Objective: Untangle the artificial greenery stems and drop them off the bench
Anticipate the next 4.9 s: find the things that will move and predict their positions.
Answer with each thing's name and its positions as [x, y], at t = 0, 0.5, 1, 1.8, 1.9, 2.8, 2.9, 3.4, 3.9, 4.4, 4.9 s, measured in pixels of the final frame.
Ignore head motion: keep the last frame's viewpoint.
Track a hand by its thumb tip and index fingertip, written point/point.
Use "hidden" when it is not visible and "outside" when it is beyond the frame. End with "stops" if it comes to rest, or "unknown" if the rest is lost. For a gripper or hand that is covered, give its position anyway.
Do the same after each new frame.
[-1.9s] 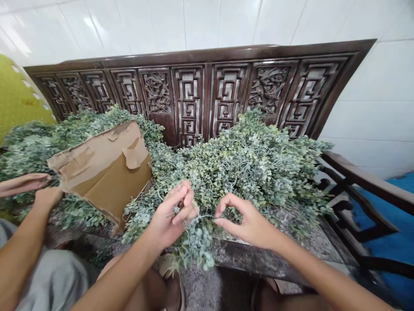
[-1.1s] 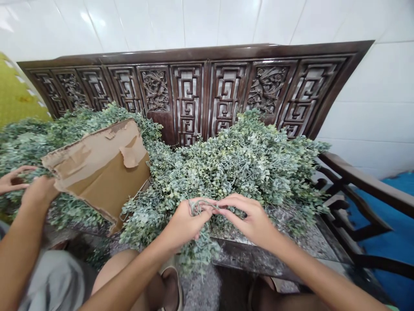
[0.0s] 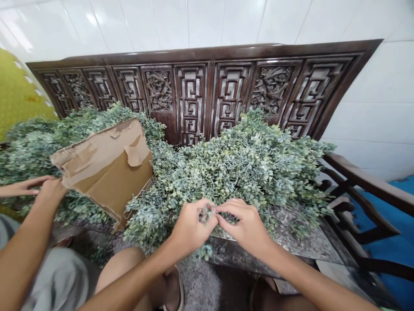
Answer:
artificial greenery stem: [204, 226] [201, 222] [225, 263] [203, 229] [203, 232] [215, 204] [215, 204] [218, 198] [221, 224] [218, 226] [214, 220]
left hand: [214, 215]/[215, 219] [206, 220]/[211, 221] [247, 273]/[250, 274] [203, 184]/[201, 182] [205, 186]/[202, 182] [209, 192]/[199, 186] [207, 189]/[198, 186] [197, 184]/[196, 182] [222, 209]/[226, 203] [229, 216]/[228, 209] [217, 204]/[217, 205]
right hand: [218, 215]/[213, 215] [227, 208]/[224, 212] [189, 171]/[187, 163] [210, 228]/[212, 222] [209, 227]/[212, 225] [233, 195]/[230, 199] [236, 192]/[234, 196] [245, 192]/[241, 191] [237, 208]/[230, 209] [229, 209]/[229, 210] [229, 213]/[225, 212]

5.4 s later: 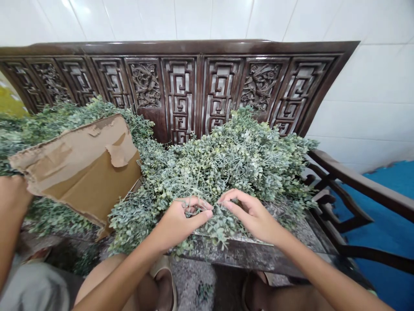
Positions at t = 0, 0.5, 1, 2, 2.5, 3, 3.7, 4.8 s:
artificial greenery stem: [208, 223] [204, 226] [203, 227] [187, 236] [183, 220] [199, 221] [198, 220] [180, 211]
left hand: [212, 211]/[214, 211] [210, 213]/[210, 217] [208, 208]/[205, 212] [197, 212]/[192, 213] [201, 198]/[197, 197] [212, 213]/[205, 213] [208, 211]/[209, 214] [191, 196]/[190, 202]
right hand: [227, 203]/[223, 206] [221, 204]/[217, 208] [221, 207]/[215, 208] [177, 181]/[177, 171] [216, 201]/[212, 195] [217, 214]/[213, 210] [218, 211]/[214, 211] [227, 240]/[221, 242]

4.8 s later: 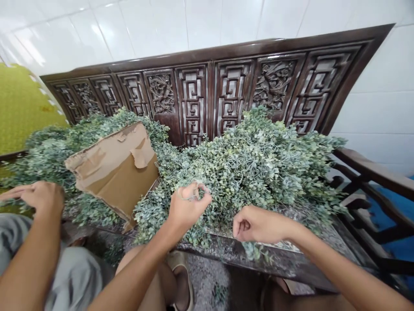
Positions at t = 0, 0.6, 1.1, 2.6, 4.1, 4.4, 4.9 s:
artificial greenery stem: [195, 207] [205, 219] [211, 216] [219, 217] [221, 219] [219, 215] [221, 220]
left hand: [205, 194]/[204, 200] [219, 199]/[217, 204] [214, 188]/[214, 190] [224, 197]/[222, 197] [223, 206]/[223, 208] [229, 210]/[219, 202] [221, 206]/[219, 205]
right hand: [241, 237]/[235, 240] [206, 174]/[202, 184] [227, 203]/[227, 195] [243, 192]/[241, 182] [235, 204]/[231, 202] [233, 205]/[228, 201] [232, 209]/[229, 205]

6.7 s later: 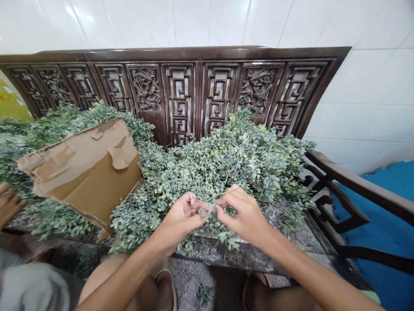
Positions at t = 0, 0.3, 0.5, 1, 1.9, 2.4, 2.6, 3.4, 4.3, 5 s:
artificial greenery stem: [208, 220] [207, 221] [208, 223] [206, 229] [192, 225] [142, 184] [130, 173] [131, 175] [200, 214] [197, 209]
small green leafy sprig: hidden hidden hidden hidden [217, 232] [208, 263] [195, 263] hidden hidden hidden
left hand: [213, 214]/[198, 206] [213, 209]/[207, 207] [212, 210]/[210, 207] [209, 209]/[208, 198] [202, 202]/[203, 203] [161, 178]/[161, 172] [144, 173]/[143, 168] [144, 170]/[142, 166] [211, 209]/[214, 206] [206, 200]/[206, 204]
right hand: [219, 204]/[219, 210] [217, 209]/[213, 213] [216, 208]/[213, 214] [214, 212]/[210, 217] [215, 207]/[215, 216] [203, 241]/[198, 245] [191, 247]/[191, 243] [162, 205]/[168, 173] [207, 221]/[212, 223] [210, 207]/[199, 202]

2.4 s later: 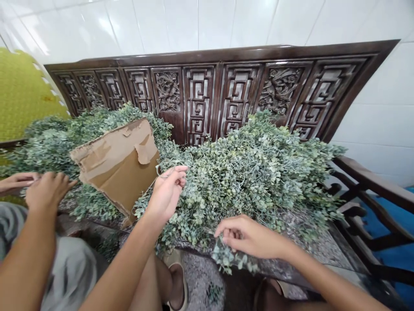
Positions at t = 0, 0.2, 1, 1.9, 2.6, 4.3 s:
artificial greenery stem: [169, 177] [160, 167] [161, 169] [221, 210] [217, 205] [228, 214]
small green leafy sprig: [228, 257] [215, 256] hidden hidden hidden hidden
left hand: [186, 173]/[185, 168] [172, 167]/[171, 163] [173, 164]/[170, 161] [232, 206]/[235, 204] [227, 198]/[225, 202] [220, 191]/[220, 193]
right hand: [223, 236]/[218, 239] [212, 240]/[211, 237] [187, 197]/[191, 169] [228, 217]/[232, 220] [230, 204]/[219, 199] [216, 168]/[202, 191]

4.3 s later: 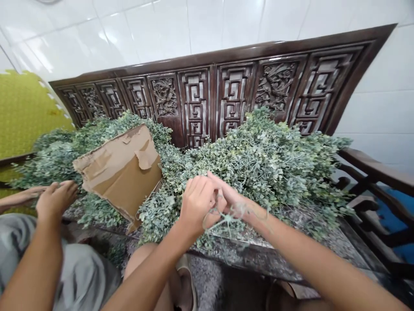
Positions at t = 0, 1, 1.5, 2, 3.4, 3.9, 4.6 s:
short artificial greenery stem: hidden hidden hidden hidden [273, 300] [247, 240] [159, 181]
left hand: [218, 193]/[218, 195] [231, 208]/[234, 198] [232, 208]/[235, 198] [226, 209]/[229, 203] [242, 232]/[245, 233] [253, 248]/[247, 237] [164, 181]/[158, 186]
right hand: [214, 170]/[201, 193] [359, 303]/[357, 302] unknown

